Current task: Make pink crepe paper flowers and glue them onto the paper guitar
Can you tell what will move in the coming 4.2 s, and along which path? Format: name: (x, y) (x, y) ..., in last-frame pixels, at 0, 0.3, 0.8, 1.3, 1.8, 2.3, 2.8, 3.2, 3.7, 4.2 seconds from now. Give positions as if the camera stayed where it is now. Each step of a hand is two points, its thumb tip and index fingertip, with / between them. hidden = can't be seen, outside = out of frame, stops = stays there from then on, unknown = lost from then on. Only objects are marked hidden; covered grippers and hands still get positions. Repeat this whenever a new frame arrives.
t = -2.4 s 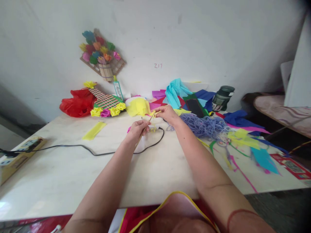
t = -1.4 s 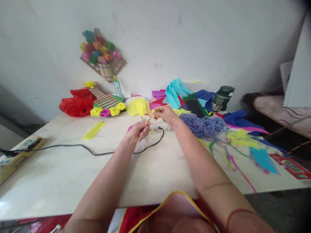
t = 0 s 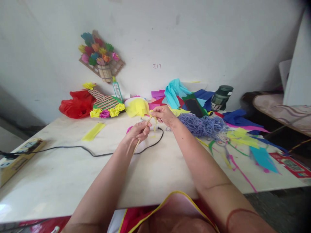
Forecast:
thin wooden stick: (142, 133) (146, 126) (142, 137) (146, 126) (143, 135) (147, 122) (145, 129) (146, 132) (144, 136) (144, 137)
narrow yellow crepe paper scrap: (154, 119) (153, 119) (154, 120) (154, 120) (154, 120) (153, 121) (156, 114) (168, 111) (171, 113) (167, 116)
right hand: (149, 113)/(155, 116) (148, 113)/(154, 116) (150, 113)/(154, 116) (148, 112)/(155, 117) (149, 113)/(154, 117) (148, 111)/(154, 116) (156, 105)/(159, 110) (169, 102)/(168, 105) (177, 99)/(174, 103) (166, 112)/(164, 110)

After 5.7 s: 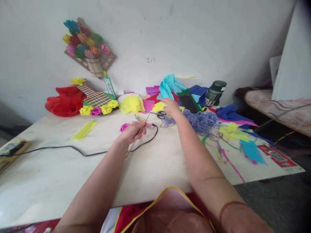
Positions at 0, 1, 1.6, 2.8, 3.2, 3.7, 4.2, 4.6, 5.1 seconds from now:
left hand: (146, 122)/(151, 128) (143, 115)/(144, 121) (144, 116)/(146, 122) (140, 116)/(141, 120) (140, 115)/(141, 120) (143, 116)/(143, 121) (143, 118)/(145, 122) stops
right hand: (164, 106)/(159, 101) (140, 111)/(139, 109) (142, 109)/(141, 108) (140, 113)/(138, 111) (138, 111)/(138, 110) (141, 109)/(141, 110) (142, 105)/(143, 111) (146, 109)/(146, 113) (153, 105)/(152, 110)

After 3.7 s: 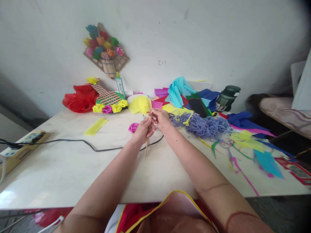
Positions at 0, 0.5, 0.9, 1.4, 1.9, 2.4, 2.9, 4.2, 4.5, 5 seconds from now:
right hand: (151, 110)/(151, 111) (153, 106)/(153, 112) (156, 110)/(156, 114) (162, 106)/(162, 112) (153, 110)/(155, 111) (151, 111)/(151, 112) (148, 112)/(148, 113) (150, 107)/(150, 112) (150, 108)/(149, 111) (151, 110)/(153, 113)

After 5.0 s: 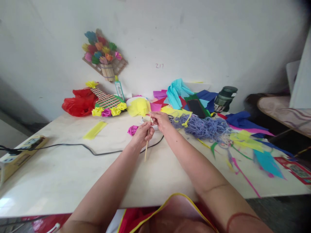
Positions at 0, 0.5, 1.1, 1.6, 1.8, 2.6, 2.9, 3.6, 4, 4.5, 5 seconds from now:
left hand: (152, 121)/(153, 125) (152, 122)/(154, 127) (154, 123)/(156, 129) (151, 121)/(154, 126) (149, 121)/(153, 125) (149, 121)/(152, 124) (148, 120)/(151, 124) (149, 120)/(152, 125) (146, 120)/(150, 124) stops
right hand: (149, 113)/(152, 116) (152, 112)/(154, 118) (154, 115)/(157, 115) (158, 109)/(161, 114) (152, 111)/(153, 114) (161, 118)/(161, 116) (147, 115)/(146, 114) stops

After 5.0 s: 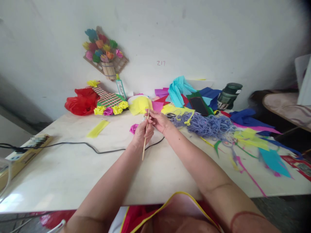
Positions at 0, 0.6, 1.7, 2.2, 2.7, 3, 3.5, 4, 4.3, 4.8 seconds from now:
left hand: (147, 118)/(151, 122) (149, 117)/(152, 122) (152, 118)/(154, 125) (153, 119)/(154, 126) (151, 119)/(154, 124) (152, 118)/(153, 124) (151, 119)/(153, 124) (151, 118)/(154, 124) (151, 119)/(153, 124) (154, 119)/(156, 126)
right hand: (149, 112)/(147, 110) (149, 111)/(147, 110) (149, 112)/(147, 110) (152, 112)/(150, 111) (150, 112)/(148, 112) (150, 113)/(148, 112) (150, 112)/(149, 111) (149, 113)/(148, 112) (152, 109)/(150, 112) (153, 111)/(155, 115)

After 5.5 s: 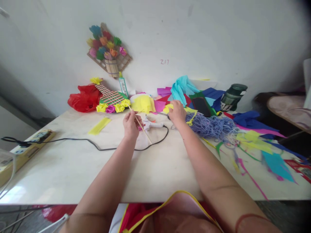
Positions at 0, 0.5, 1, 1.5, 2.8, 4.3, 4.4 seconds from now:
thin wooden stick: (140, 126) (138, 115) (145, 112) (146, 112) (150, 113) (152, 118) (152, 118)
pink crepe paper flower: (139, 127) (139, 127) (139, 127) (139, 128) (131, 121) (126, 123) (126, 123)
left hand: (134, 110)/(137, 113) (134, 108)/(138, 109) (137, 123)/(133, 125) (139, 124)/(134, 125) (139, 119)/(136, 115) (136, 118)/(135, 114) (136, 118)/(135, 115)
right hand: (170, 106)/(169, 105) (141, 119)/(142, 123) (149, 117)/(151, 122) (150, 116)/(151, 121) (152, 115)/(154, 119) (154, 119)/(156, 122) (153, 119)/(155, 122)

